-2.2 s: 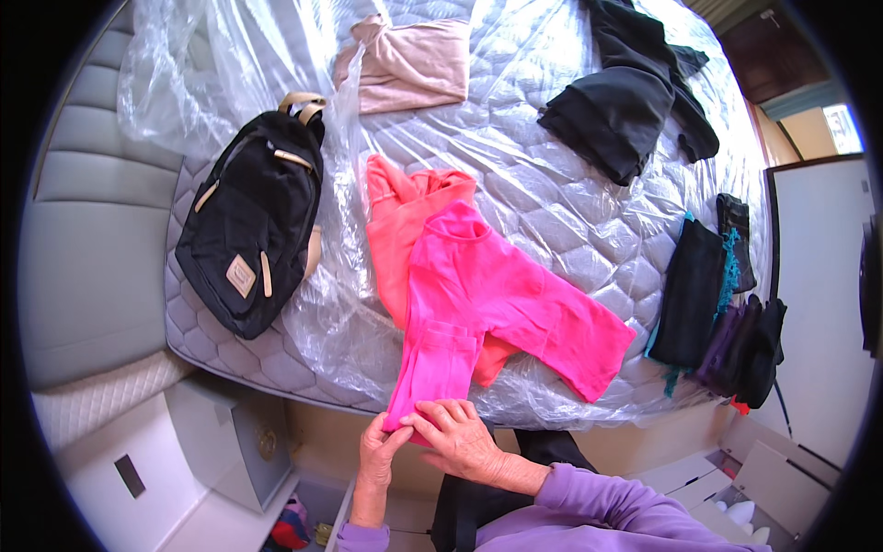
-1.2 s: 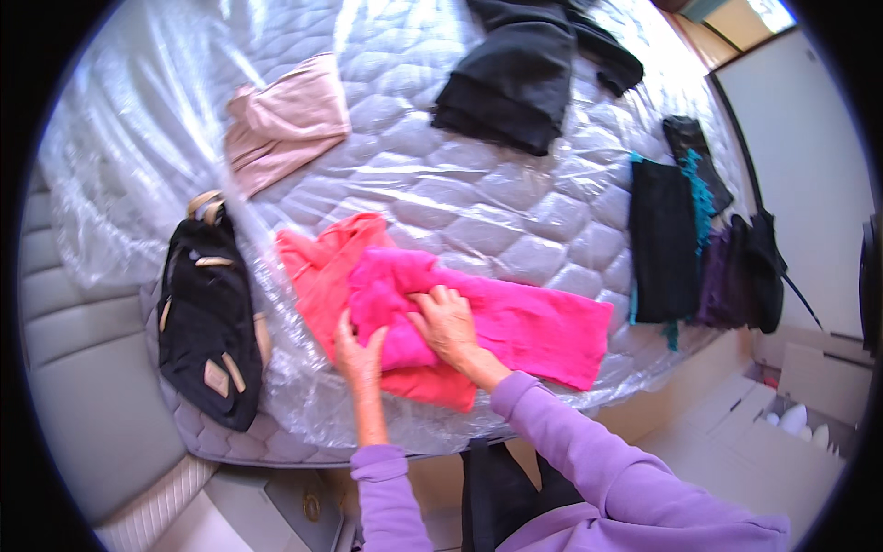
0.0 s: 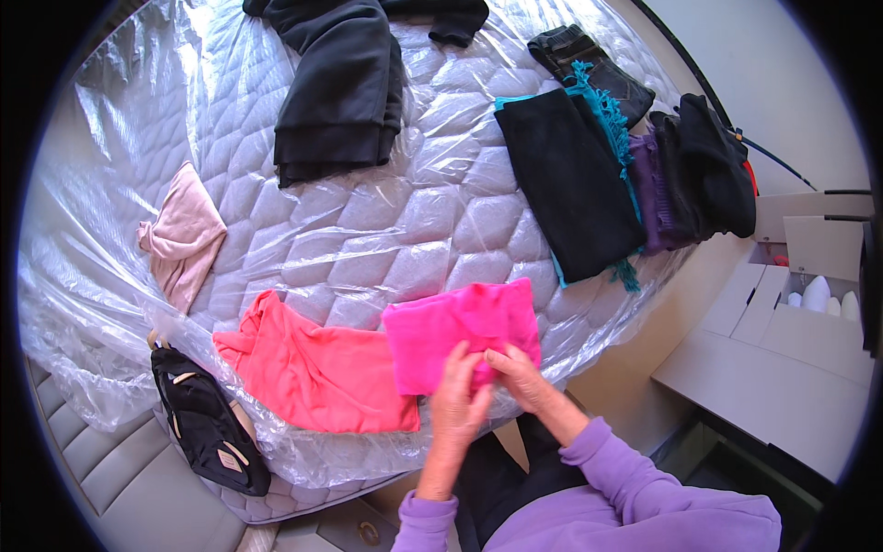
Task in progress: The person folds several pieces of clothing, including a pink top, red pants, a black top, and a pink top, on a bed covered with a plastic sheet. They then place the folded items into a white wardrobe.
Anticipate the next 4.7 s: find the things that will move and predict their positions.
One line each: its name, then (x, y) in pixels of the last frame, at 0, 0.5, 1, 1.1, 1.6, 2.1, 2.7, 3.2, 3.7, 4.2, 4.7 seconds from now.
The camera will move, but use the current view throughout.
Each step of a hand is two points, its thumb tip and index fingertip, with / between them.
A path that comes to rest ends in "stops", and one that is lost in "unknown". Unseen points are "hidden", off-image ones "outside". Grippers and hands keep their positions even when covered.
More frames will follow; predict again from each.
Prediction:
hot pink top: (461, 331) (467, 329) (467, 331) (467, 336) (654, 244) (777, 176) (738, 165) (716, 173) (743, 176) stops
coral red long-sleeved top: (320, 370) (320, 370) (320, 370) (320, 370) (320, 370) (320, 370) (320, 370) (320, 370) (316, 373) (340, 392) (421, 475)
left hand: (490, 388)/(477, 356) (424, 354)/(391, 337) (424, 339)/(410, 334) (422, 339)/(409, 334) (557, 215)/(551, 215) (754, 128)/(758, 109) (719, 155)/(715, 133) (404, 329)/(396, 319) (311, 377)/(305, 392) (448, 393)/(435, 382) (392, 430)/(373, 408)
right hand: (489, 351)/(475, 344) (504, 337)/(519, 319) (497, 342)/(517, 330) (497, 348)/(506, 339) (678, 271)/(670, 254) (747, 199)/(739, 194) (729, 152)/(730, 144) (717, 160)/(723, 146) (482, 338)/(475, 318) (388, 348)/(391, 317) (492, 393)/(460, 380)

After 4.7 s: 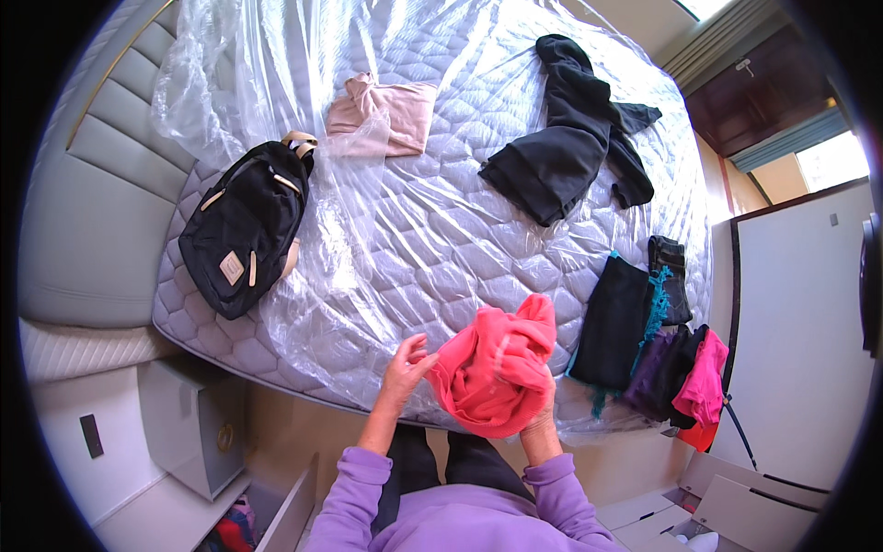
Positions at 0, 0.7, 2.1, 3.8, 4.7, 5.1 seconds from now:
coral red long-sleeved top: (494, 370) (426, 417) (235, 391) (650, 329) (492, 309) (466, 324)
left hand: (435, 356)/(423, 337) (507, 433)/(472, 383) (92, 313)/(91, 263) (540, 250)/(545, 241) (362, 379)/(361, 374) (407, 398)/(400, 393)
right hand: (534, 368)/(521, 350) (438, 407)/(421, 393) (648, 227)/(632, 219) (831, 257)/(810, 236) (514, 442)/(521, 427) (502, 456)/(512, 450)

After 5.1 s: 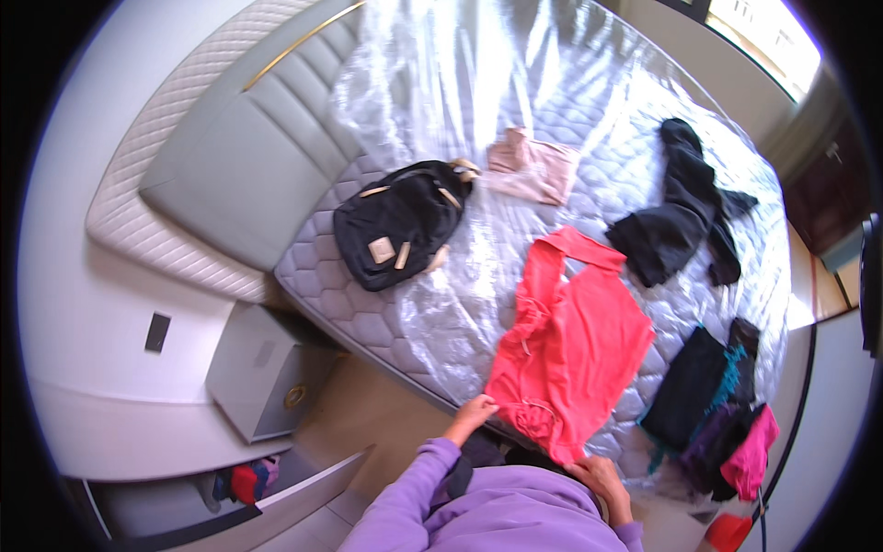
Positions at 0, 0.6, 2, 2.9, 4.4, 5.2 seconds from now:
coral red long-sleeved top: (573, 345) (573, 342) (546, 340) (537, 328) (520, 328) (542, 334)
left hand: (497, 407)/(491, 403) (515, 373)/(507, 354) (481, 400)/(471, 378) (461, 407)/(451, 398) (457, 392)/(447, 395) (457, 400)/(450, 391)
right hand: (568, 468)/(576, 469) (585, 469)/(592, 462) (596, 463)/(591, 450) (627, 330)/(633, 323) (610, 305)/(623, 307) (656, 293)/(647, 294)

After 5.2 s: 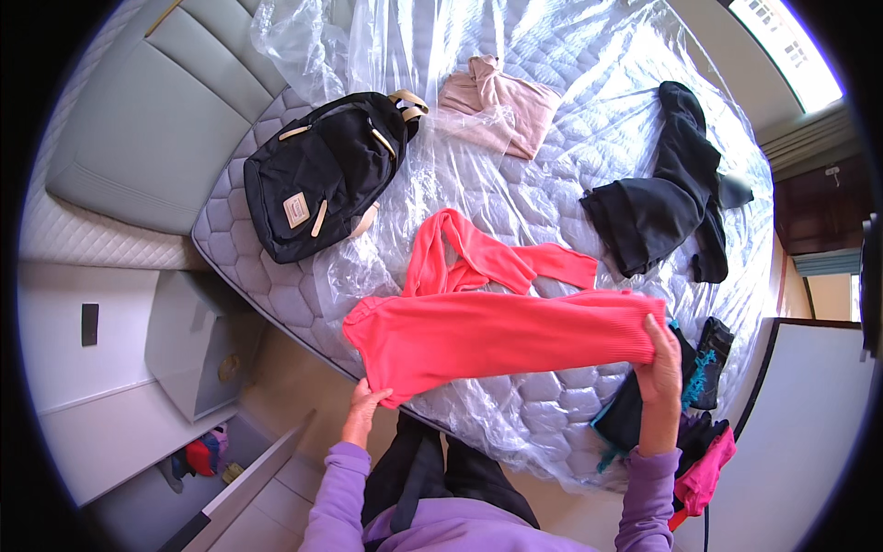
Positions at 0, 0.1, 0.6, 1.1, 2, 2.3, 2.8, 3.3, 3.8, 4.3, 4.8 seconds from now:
coral red long-sleeved top: (497, 331) (510, 345) (503, 352) (541, 378) (580, 432) (681, 268) (749, 208) (450, 373) (447, 364) (445, 356) (466, 345)
left hand: (392, 389)/(384, 374) (390, 394)/(385, 381) (425, 409)/(425, 409) (463, 391)/(480, 390) (328, 296)/(351, 271) (433, 16)/(443, 18) outside (355, 391)/(351, 386) (400, 325)/(396, 300) (392, 316)/(389, 307) (490, 244)/(486, 231)
right hand: (654, 317)/(641, 312) (683, 323)/(666, 311) (673, 365)/(661, 364) (706, 428)/(695, 408) (780, 460)/(777, 434) (817, 369)/(807, 358) (814, 376)/(805, 353) (562, 443)/(569, 442) (509, 302)/(521, 290) (521, 234)/(546, 211) (593, 288)/(583, 271)

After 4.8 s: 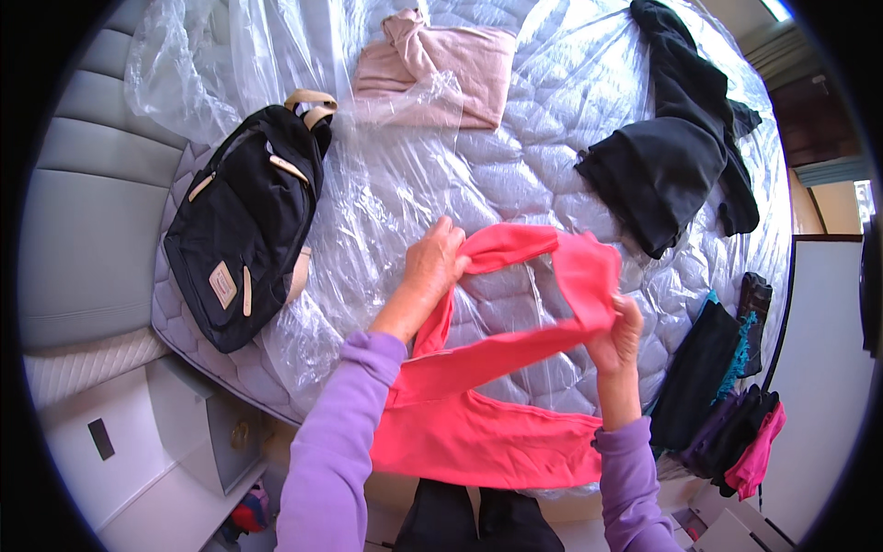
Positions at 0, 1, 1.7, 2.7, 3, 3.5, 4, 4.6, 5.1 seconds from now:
coral red long-sleeved top: (462, 407) (526, 428) (513, 456) (450, 461) (456, 443) (469, 453) (459, 406) (467, 482) outside
left hand: (467, 257)/(458, 240) (520, 242)/(522, 228) (533, 331)/(532, 305) (401, 359)/(402, 334) (400, 373)/(398, 352) (376, 531)/(359, 519) (393, 387)/(383, 362) (426, 398)/(419, 381) (402, 480)/(392, 467)
right hand: (619, 299)/(600, 274) (656, 481)/(667, 394) (538, 412)/(553, 373) (641, 426)/(691, 414) (716, 363)/(746, 354) (765, 168)/(753, 159) (737, 144)/(734, 148) unknown

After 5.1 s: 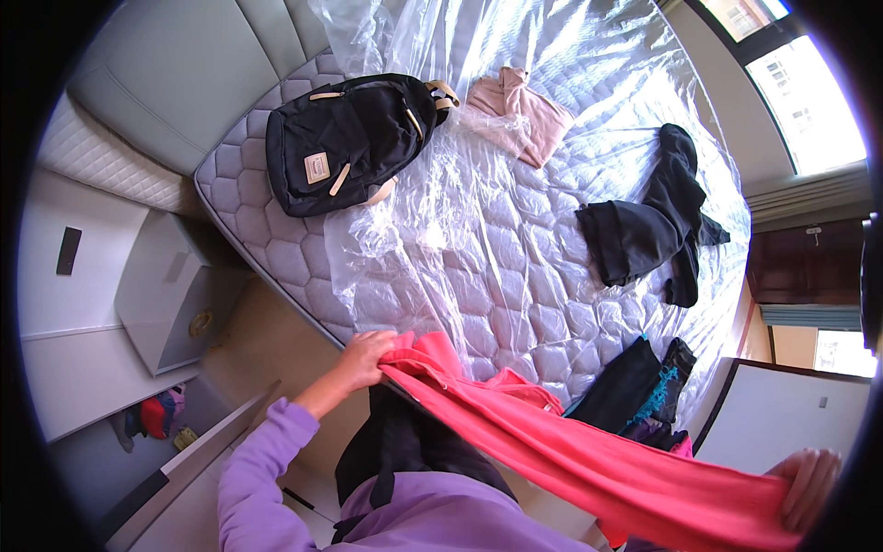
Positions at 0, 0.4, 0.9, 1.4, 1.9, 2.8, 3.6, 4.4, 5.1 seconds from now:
coral red long-sleeved top: (517, 428) (441, 341) (417, 265) (414, 263) (432, 278) (430, 274) (438, 273) (404, 274) (418, 318)
left hand: (395, 365)/(393, 351) (375, 317)/(365, 300) (366, 218)/(358, 198) (332, 270)/(324, 265) (429, 256)/(428, 247) (463, 260)/(466, 250) (424, 232)/(430, 231) (342, 251)/(359, 249) (403, 326)/(403, 318)

